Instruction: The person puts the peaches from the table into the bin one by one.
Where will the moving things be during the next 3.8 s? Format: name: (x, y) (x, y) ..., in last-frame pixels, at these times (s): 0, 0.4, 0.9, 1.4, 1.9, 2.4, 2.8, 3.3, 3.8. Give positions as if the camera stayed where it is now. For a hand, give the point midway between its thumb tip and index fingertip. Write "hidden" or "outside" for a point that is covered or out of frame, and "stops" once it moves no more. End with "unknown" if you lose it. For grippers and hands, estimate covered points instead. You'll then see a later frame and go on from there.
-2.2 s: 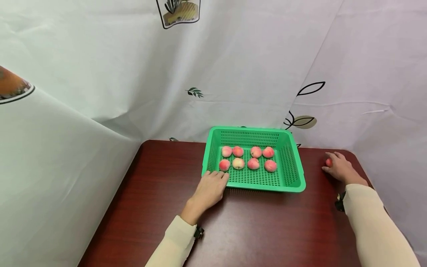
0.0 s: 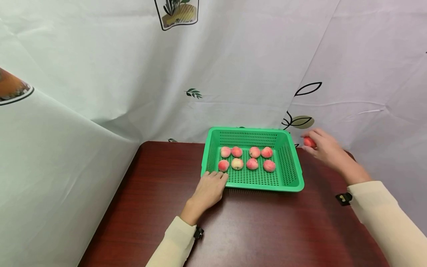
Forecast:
red peach: (310, 142) (298, 145) (282, 154) (270, 165) (269, 171) (267, 178) stops
right hand: (302, 143) (290, 147) (274, 158) (266, 171) (266, 176) (266, 183) stops

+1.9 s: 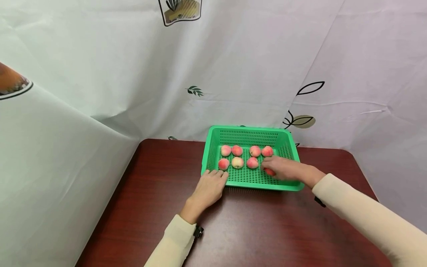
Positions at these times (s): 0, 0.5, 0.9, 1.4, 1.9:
red peach: (270, 171) (268, 177) stops

